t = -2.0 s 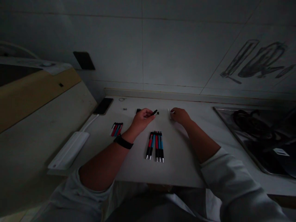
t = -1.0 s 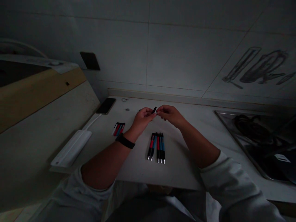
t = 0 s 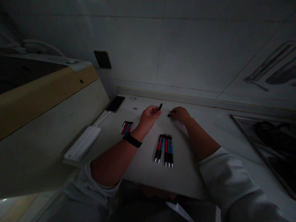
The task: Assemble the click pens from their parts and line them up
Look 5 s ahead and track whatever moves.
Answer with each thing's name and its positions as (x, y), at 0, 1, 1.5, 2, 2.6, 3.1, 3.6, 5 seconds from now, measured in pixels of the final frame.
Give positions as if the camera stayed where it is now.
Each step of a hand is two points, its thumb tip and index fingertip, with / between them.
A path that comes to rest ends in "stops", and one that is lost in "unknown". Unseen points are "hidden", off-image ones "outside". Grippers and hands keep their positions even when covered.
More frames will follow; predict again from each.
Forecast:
black pen grip section: (160, 107) (159, 107) (161, 108) (161, 109) (170, 121) (170, 121) (170, 120) (168, 123)
small pen spring: (176, 112) (187, 108) (196, 116) stops
silver pen tip cone: hidden hidden hidden hidden (165, 120) (166, 120) (166, 119) (138, 107)
left hand: (162, 111)/(159, 110) (161, 111)/(158, 110) (162, 114)/(160, 112) (163, 114)/(160, 112) (167, 122)/(168, 121) (166, 121)/(167, 121) (165, 118)/(165, 119) (139, 107)/(139, 108)
right hand: (171, 114)/(171, 115) (189, 109)/(187, 109) (200, 118)/(199, 118) (198, 120)/(196, 117) (176, 120)/(175, 123) (173, 121)/(172, 127) (172, 122)/(172, 122) (171, 126)/(169, 124)

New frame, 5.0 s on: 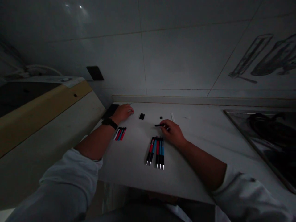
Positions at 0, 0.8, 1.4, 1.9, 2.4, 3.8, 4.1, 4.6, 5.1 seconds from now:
black pen grip section: (160, 125) (159, 126) (156, 134) (144, 115) hidden (144, 117) stops
blue click pen barrel: (163, 148) (163, 148) (163, 148) (163, 148) (163, 148) (165, 134) (162, 133) (161, 123) (160, 123)
black pen grip with metal tip: (163, 160) (163, 160) (163, 160) (163, 160) (163, 160) hidden hidden (173, 125) (173, 124)
left hand: (132, 113)/(133, 113) (135, 115)/(139, 112) (154, 140)/(160, 132) (146, 120)/(147, 114) unknown
right hand: (162, 128)/(160, 125) (160, 128)/(159, 126) (157, 135)/(158, 134) (161, 126)/(160, 127) (163, 127)/(161, 124) (169, 139)/(165, 129) (164, 135)/(162, 123) (171, 122)/(170, 128) (170, 125)/(169, 123)

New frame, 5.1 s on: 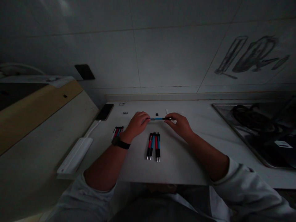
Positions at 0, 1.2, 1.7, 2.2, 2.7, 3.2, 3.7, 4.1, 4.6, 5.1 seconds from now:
blue click pen barrel: (157, 119) (156, 119) (156, 120) (157, 121) (149, 116) (148, 121) (132, 126) (123, 133) stops
black pen grip with metal tip: (169, 118) (167, 119) (168, 121) (169, 122) (173, 119) (172, 122) (172, 122) (171, 122) (165, 124) (160, 123)
left hand: (150, 120)/(151, 121) (149, 119)/(150, 119) (150, 120)/(151, 120) (150, 120)/(151, 120) (144, 113)/(144, 112) (148, 119)/(148, 117) (133, 120)/(132, 119) (127, 128)/(127, 127) (136, 122)/(136, 120) (157, 128)/(158, 125)

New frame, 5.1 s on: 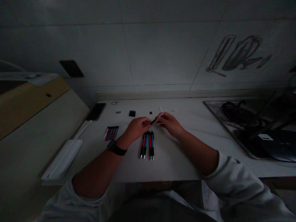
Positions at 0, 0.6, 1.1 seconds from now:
white ink refill: (160, 115) (161, 115) (166, 109)
left hand: (150, 126)/(151, 124) (150, 123)/(148, 120) (150, 122)/(147, 120)
right hand: (158, 117)/(159, 118) (158, 116)/(160, 117) (165, 110)/(165, 111)

